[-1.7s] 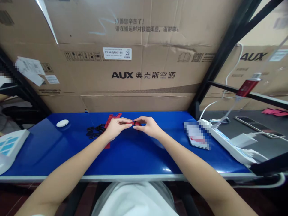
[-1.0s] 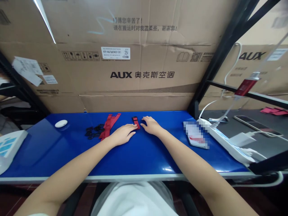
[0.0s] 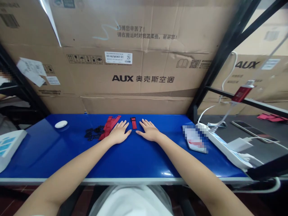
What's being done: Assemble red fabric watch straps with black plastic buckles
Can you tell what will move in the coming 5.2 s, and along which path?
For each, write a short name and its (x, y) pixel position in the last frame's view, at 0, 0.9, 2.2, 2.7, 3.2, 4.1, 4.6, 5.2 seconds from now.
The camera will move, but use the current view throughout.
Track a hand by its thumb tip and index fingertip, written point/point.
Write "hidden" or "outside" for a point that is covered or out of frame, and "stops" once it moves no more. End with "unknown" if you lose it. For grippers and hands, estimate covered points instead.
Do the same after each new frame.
red fabric strap: (112, 124) (112, 124) (134, 130) (141, 131) (145, 130) (133, 130) (139, 129) (144, 130)
black plastic keeper loop: hidden hidden hidden hidden (98, 125) (132, 127) (141, 126) hidden

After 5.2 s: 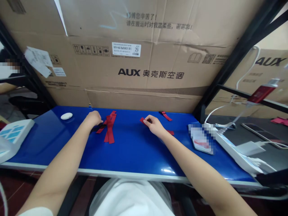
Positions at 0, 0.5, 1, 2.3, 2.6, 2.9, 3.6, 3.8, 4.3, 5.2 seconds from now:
red fabric strap: (153, 125) (146, 128) (140, 127) (140, 128) (140, 129) (139, 126) (140, 123) (136, 122) (136, 125) (137, 127)
black plastic buckle: hidden (135, 126) (136, 126) (137, 126) (137, 127) (138, 125) (134, 123) (127, 122) (134, 123) (138, 125)
left hand: (104, 123)/(102, 121) (136, 126)/(135, 123) (137, 125)/(136, 122) (136, 128)/(139, 124) (137, 127)/(139, 125) (139, 125)/(138, 123) (133, 122)/(132, 120) (129, 121)/(127, 120) (135, 120)/(132, 121) (138, 125)/(139, 122)
right hand: (143, 120)/(145, 123) (138, 126)/(139, 128) (140, 125)/(139, 126) (141, 128)/(143, 128) (141, 128)/(143, 129) (140, 126)/(143, 127) (146, 125)/(145, 122) (147, 125)/(149, 124) (140, 125)/(138, 123) (139, 127)/(140, 126)

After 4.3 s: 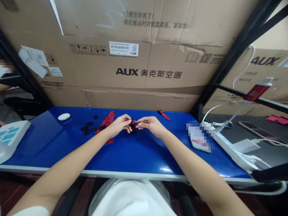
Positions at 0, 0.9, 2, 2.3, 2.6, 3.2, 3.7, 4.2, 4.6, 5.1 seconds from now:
black plastic buckle: (133, 123) (136, 125) (138, 122) (139, 122) (140, 122) (142, 124) (140, 119) (135, 117) stops
left hand: (134, 120)/(130, 121) (136, 125)/(137, 122) (138, 126)/(136, 120) (137, 125)/(133, 119) (136, 123)/(133, 120) (136, 130)/(137, 128) (134, 128)/(138, 125) (136, 127)/(139, 128) (134, 127)/(136, 122) (133, 127)/(130, 119)
right hand: (139, 124)/(136, 122) (138, 126)/(138, 126) (137, 125)/(138, 118) (137, 126)/(136, 119) (137, 126)/(136, 120) (142, 127)/(138, 121) (142, 124)/(144, 119) (142, 125)/(141, 120) stops

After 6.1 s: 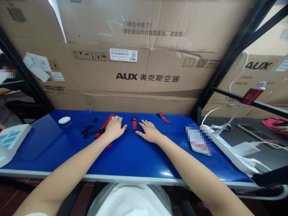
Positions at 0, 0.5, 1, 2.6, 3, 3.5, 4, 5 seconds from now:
red fabric strap: (135, 124) (150, 120) (160, 119) stops
red fabric strap: hidden (106, 133) (120, 126) (145, 131) (145, 131) (140, 131) (140, 130) (145, 129)
black plastic buckle: (134, 119) (149, 116) (159, 115) stops
black plastic keeper loop: hidden hidden hidden hidden (98, 115) (127, 121) (133, 120) hidden
left hand: (126, 124)/(121, 119) (112, 122)/(105, 122) (124, 125)/(123, 125) unknown
right hand: (136, 131)/(139, 122) (150, 127)/(150, 125) (141, 130)/(138, 121) (138, 132)/(137, 131) (139, 131)/(138, 130) (136, 126)/(136, 129) (137, 125)/(138, 126) (139, 123)/(141, 124)

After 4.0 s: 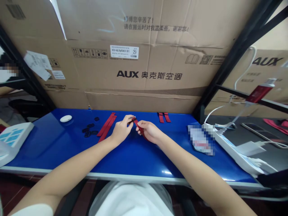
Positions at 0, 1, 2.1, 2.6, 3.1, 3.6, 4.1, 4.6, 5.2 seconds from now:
red fabric strap: (141, 129) (146, 128) (144, 132) (142, 134) (140, 132) (139, 129) (136, 123) (135, 124) (138, 127)
black plastic keeper loop: (134, 119) hidden (147, 140) (141, 135) (137, 133) (140, 129) (143, 126) hidden hidden
black plastic buckle: hidden hidden (139, 123) (140, 125) (140, 126) (137, 125) (127, 120) (133, 122) (138, 126)
left hand: (132, 123)/(134, 117) (108, 115)/(101, 116) (136, 124)/(141, 123) (135, 127)/(141, 126) (136, 126)/(141, 124) (137, 125)/(136, 121) (129, 117)/(126, 118) (134, 118)/(130, 119) (138, 127)/(139, 124)
right hand: (138, 124)/(139, 125) (140, 122)/(142, 123) (142, 121)/(142, 120) (144, 124)/(145, 125) (141, 126)/(144, 126) (138, 122)/(143, 122) (145, 129)/(146, 126) (138, 124)/(139, 125) (138, 127)/(139, 130)

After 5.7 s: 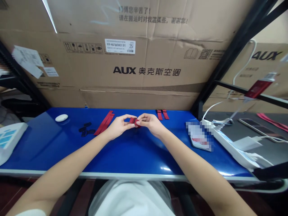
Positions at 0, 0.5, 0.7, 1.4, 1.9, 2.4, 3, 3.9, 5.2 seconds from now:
red fabric strap: (134, 122) (134, 122) (134, 122) (135, 123) (136, 126) (134, 123) (133, 120) (133, 120) (157, 115)
black plastic buckle: (135, 122) (135, 122) (136, 122) (139, 123) (143, 125) (132, 118) (133, 116) (133, 116) (156, 112)
left hand: (136, 126)/(136, 118) (136, 126)/(135, 118) (136, 126)/(136, 118) (135, 122)/(132, 120) (131, 125)/(130, 123) (135, 129)/(137, 127) (132, 127)/(130, 119) (132, 127)/(130, 119) (107, 126)/(104, 121)
right hand: (136, 123)/(138, 121) (136, 123)/(138, 120) (136, 123)/(138, 121) (134, 127)/(133, 119) (139, 129)/(138, 124) (141, 123)/(140, 119) (135, 127)/(139, 117) unknown

